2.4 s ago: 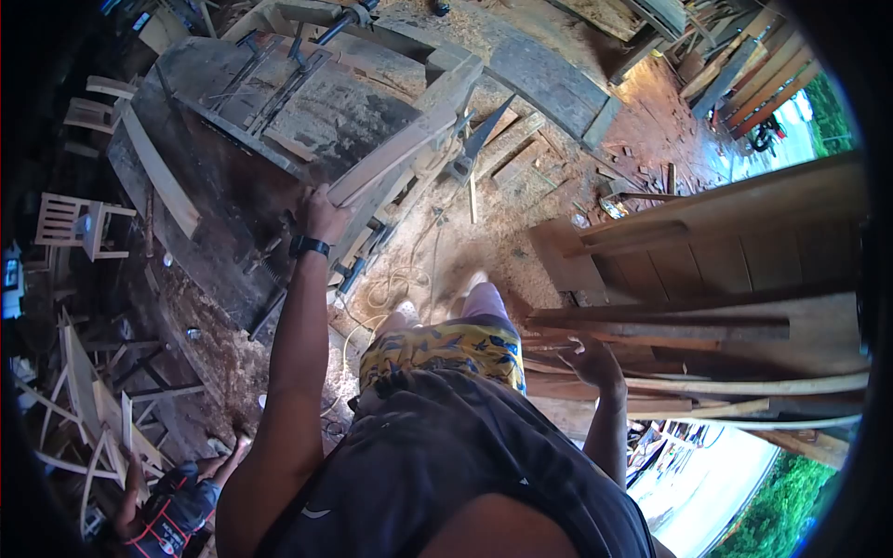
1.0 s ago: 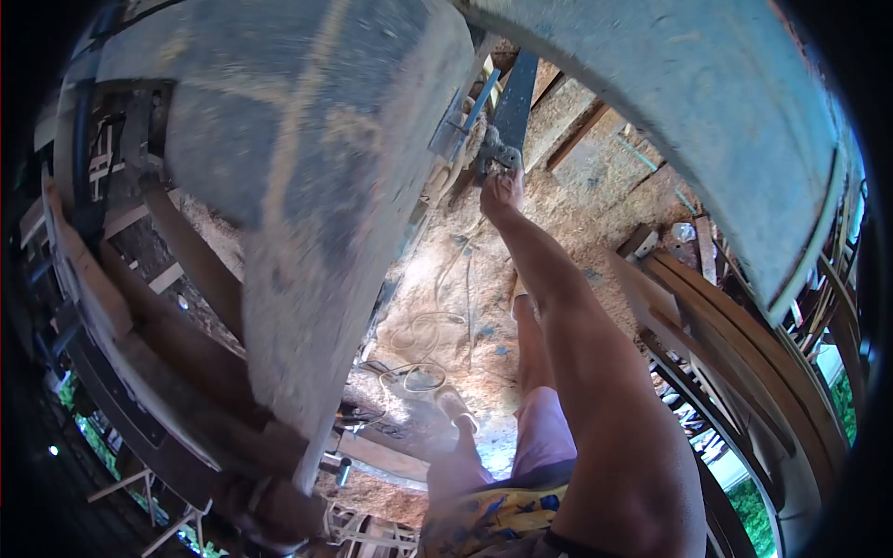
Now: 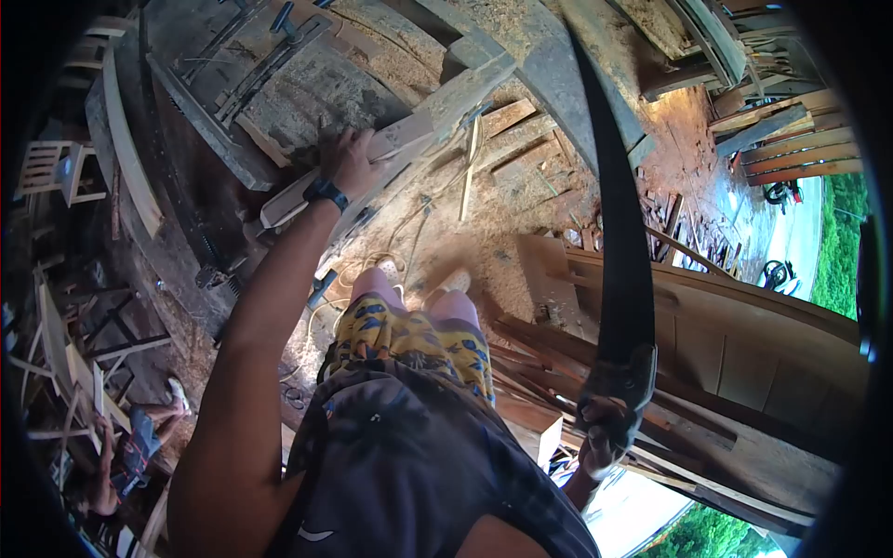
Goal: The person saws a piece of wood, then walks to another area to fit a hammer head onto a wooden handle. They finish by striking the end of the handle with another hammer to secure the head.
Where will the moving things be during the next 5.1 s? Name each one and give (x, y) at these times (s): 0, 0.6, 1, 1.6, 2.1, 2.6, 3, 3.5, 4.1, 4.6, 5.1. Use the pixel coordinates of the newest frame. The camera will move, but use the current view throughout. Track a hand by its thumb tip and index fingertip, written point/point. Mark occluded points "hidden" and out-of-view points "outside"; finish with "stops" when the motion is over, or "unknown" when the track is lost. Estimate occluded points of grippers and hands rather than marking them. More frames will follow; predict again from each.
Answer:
hand saw: (624, 258) (517, 196) (511, 199) (508, 221) (488, 195) (506, 234) (530, 263) (497, 204) (488, 197) (472, 172) (527, 243)
left hand: (387, 160)/(373, 126) (426, 118)/(412, 114) (424, 113)/(404, 115) (432, 111)/(409, 115) (429, 113)/(409, 118) (434, 111)/(411, 114) (430, 111)/(409, 112) (426, 111)/(410, 114) (419, 113)/(408, 115) stops
right hand: (593, 423)/(610, 397) (541, 291)/(548, 253) (533, 296)/(543, 256) (533, 320)/(546, 271) (516, 286)/(521, 246) (542, 334)/(545, 297) (557, 371)/(562, 329) (522, 299)/(530, 260) (512, 285)/(521, 245) (497, 259)/(510, 218) (542, 346)/(547, 302)

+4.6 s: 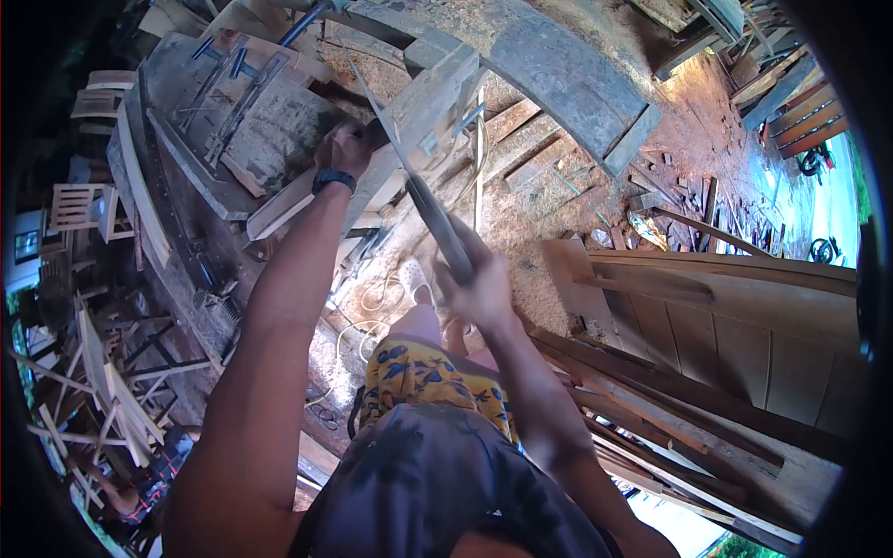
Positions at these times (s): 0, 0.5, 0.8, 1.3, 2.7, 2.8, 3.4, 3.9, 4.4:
hand saw: (409, 170) (445, 237) (427, 204) (397, 146) (372, 129) (370, 125) (443, 235) (450, 246) (410, 186)
right hand: (439, 261)/(453, 213) (504, 362)/(507, 308) (464, 312)/(476, 257) (428, 229)/(444, 183) (399, 212)/(417, 168) (398, 191)/(414, 142) (507, 366)/(499, 320) (514, 397)/(513, 356) (468, 293)/(459, 255)

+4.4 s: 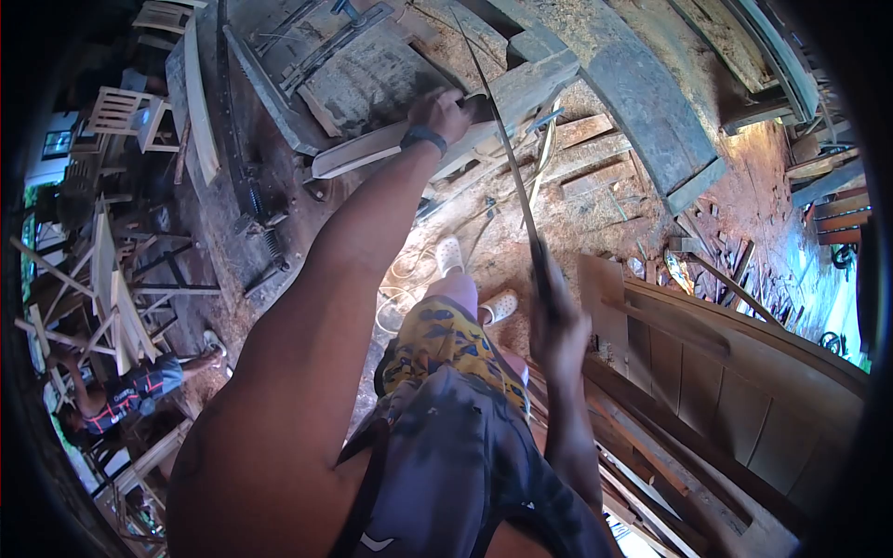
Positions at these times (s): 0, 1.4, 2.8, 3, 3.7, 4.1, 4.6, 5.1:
hand saw: (516, 170) (535, 245) (505, 123) (516, 136) (534, 249) (488, 103) (513, 179) (530, 256)
right hand: (542, 286)/(546, 247) (558, 393)/(572, 358) (523, 212)/(539, 169) (531, 225)/(547, 183) (560, 397)/(561, 373) (516, 196)/(525, 171) (543, 298)/(553, 268) (552, 411)/(561, 384)

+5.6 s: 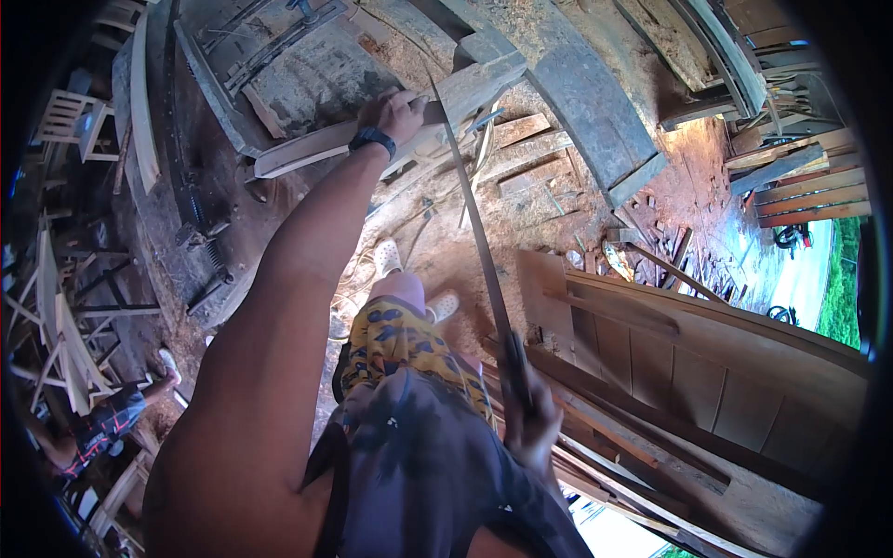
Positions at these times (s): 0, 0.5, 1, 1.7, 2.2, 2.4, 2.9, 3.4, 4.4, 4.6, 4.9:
hand saw: (480, 237) (465, 177) (443, 107) (453, 111) (464, 165) (483, 271) (471, 195) (457, 120) (484, 256) (460, 130) (481, 252)
left hand: (421, 92)/(410, 98) (424, 94)/(411, 97) (417, 90)/(407, 93) (429, 125)/(422, 99) (423, 122)/(421, 98) (427, 118)/(422, 96) stops
right hand: (514, 380)/(516, 353) (492, 285)/(496, 253) (467, 199)/(475, 170) (449, 203)/(483, 145) (473, 283)/(494, 248) (502, 421)/(527, 383) (476, 295)/(498, 254) (462, 222)/(483, 186) (515, 397)/(530, 355) (471, 235)/(485, 204) (508, 391)/(527, 345)

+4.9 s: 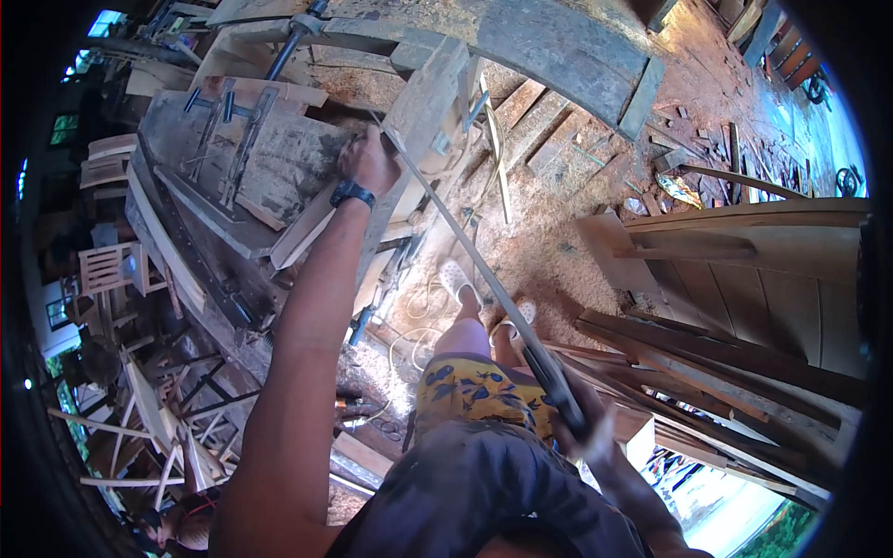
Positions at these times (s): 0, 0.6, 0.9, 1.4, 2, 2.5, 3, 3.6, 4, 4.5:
hand saw: (481, 265) (469, 247) (421, 176) (453, 222) (482, 263) (480, 260) (451, 221) (440, 204) (399, 148) (460, 223)
right hand: (557, 401)/(563, 347) (538, 365)/(539, 311) (471, 258)/(473, 214) (541, 363)/(538, 327) (553, 373)/(551, 318) (562, 395)/(567, 339) (502, 324)/(509, 266) (495, 312)/(500, 260) (453, 239)/(459, 196) (511, 318)/(512, 261)

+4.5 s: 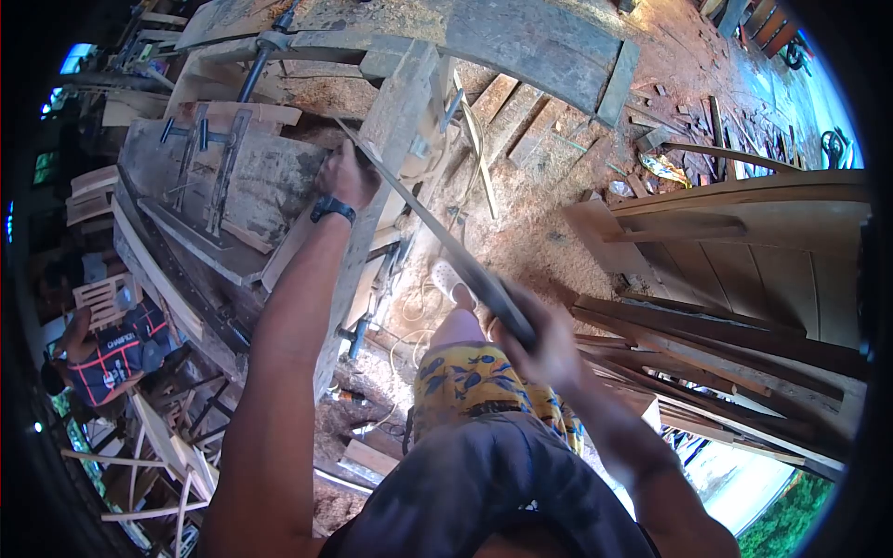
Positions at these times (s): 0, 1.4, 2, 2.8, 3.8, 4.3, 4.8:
hand saw: (442, 234) (374, 163) (372, 161) (410, 217) (372, 177) (434, 236) (370, 152)
right hand: (502, 324)/(498, 268) (427, 242)/(431, 204) (436, 252)/(443, 211) (486, 323)/(481, 271) (455, 282)/(458, 259) (497, 333)/(503, 286) (440, 241)/(442, 213)

